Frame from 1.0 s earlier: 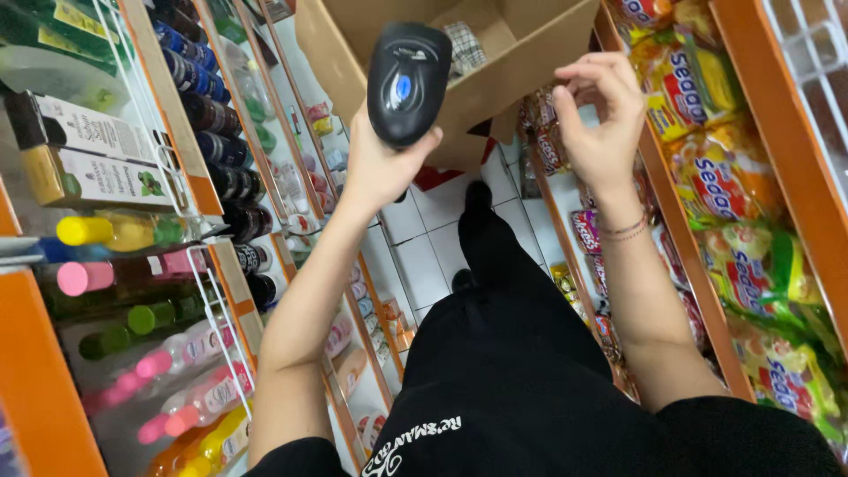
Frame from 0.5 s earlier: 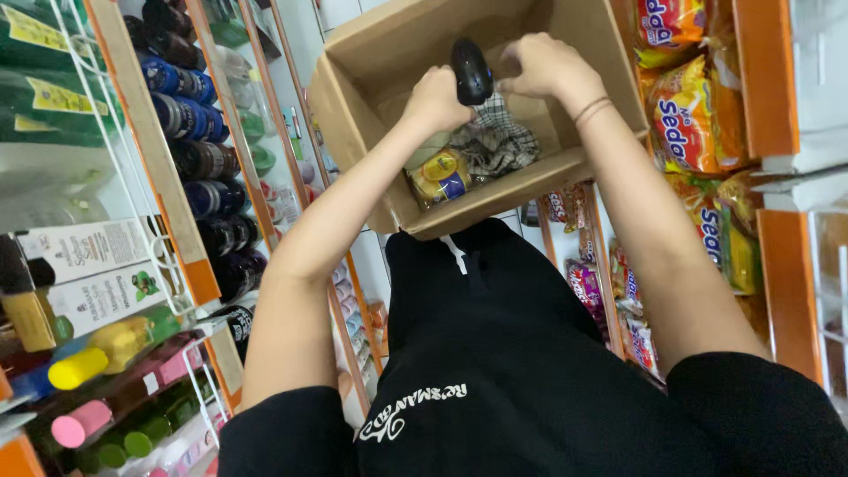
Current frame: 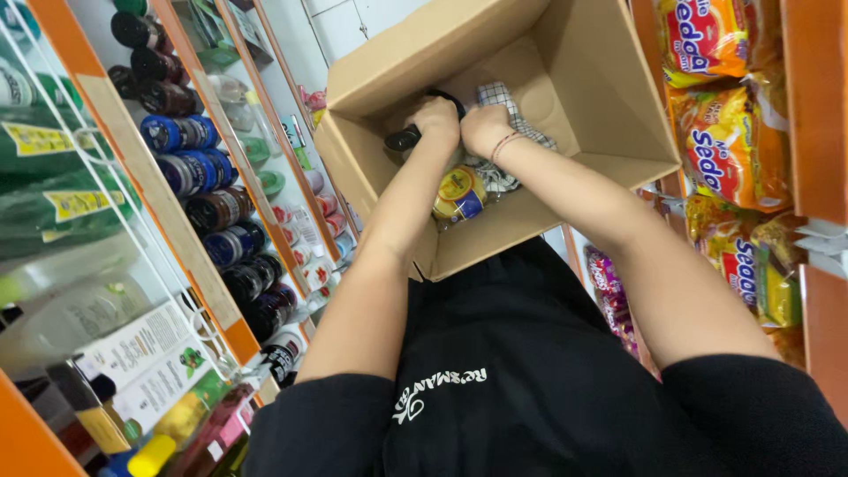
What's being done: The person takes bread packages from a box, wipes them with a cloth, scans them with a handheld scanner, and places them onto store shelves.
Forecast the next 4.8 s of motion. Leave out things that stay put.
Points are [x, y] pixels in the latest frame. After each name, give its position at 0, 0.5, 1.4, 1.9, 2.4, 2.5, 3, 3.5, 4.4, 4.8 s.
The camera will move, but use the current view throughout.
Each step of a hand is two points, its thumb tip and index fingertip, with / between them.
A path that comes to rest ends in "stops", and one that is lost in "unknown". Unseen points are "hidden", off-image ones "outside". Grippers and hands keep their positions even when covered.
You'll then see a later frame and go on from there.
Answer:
pale green cloth: [457, 156] [460, 159] [459, 100] [379, 168] [361, 182] [356, 174] [346, 160] [375, 148] [498, 193] [601, 217]
yellow bread package with blue band: [457, 193] [457, 193] [457, 193] [457, 193] [459, 193] [455, 188] [487, 106] [505, 137] [574, 280] [664, 347]
left hand: [444, 110]/[433, 104] [446, 113]/[439, 106] [474, 138]/[413, 59] [374, 165]/[374, 144] [326, 186]/[355, 154] [337, 185]/[356, 153] [345, 159]/[322, 125] [436, 177]/[425, 133] [506, 182]/[498, 136] [584, 186]/[581, 144]
right hand: [472, 132]/[475, 127] [461, 122]/[475, 112] [461, 93]/[448, 85] [453, 145]/[448, 139] [450, 163]/[455, 144] [447, 161]/[448, 142] [546, 97]/[524, 49] [674, 171]/[597, 103] [657, 296]/[637, 294] [759, 377]/[727, 353]

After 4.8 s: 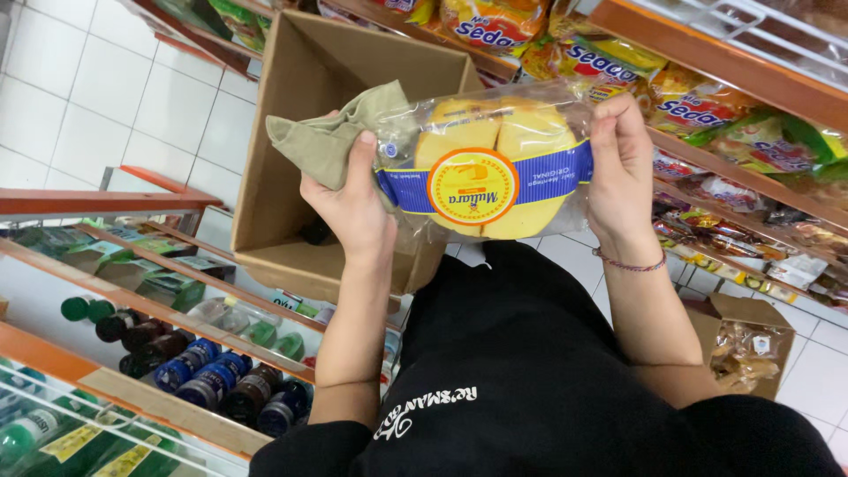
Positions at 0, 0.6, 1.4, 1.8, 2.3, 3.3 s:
pale green cloth: [335, 139] [374, 121] [588, 141] [578, 181] [459, 174] [491, 190]
yellow bread package with blue band: [493, 168] [581, 112] [549, 97] [590, 101] [617, 102] [571, 129]
left hand: [366, 135]/[336, 116] [415, 137]/[364, 108] [589, 172]/[638, 118] [576, 214]/[624, 178] [437, 170]/[465, 129] [509, 197]/[506, 149]
right hand: [613, 118]/[592, 128] [677, 129]/[618, 85] [665, 131]/[586, 87] [709, 98]/[638, 49] [784, 85]/[746, 19] [603, 97]/[554, 77]

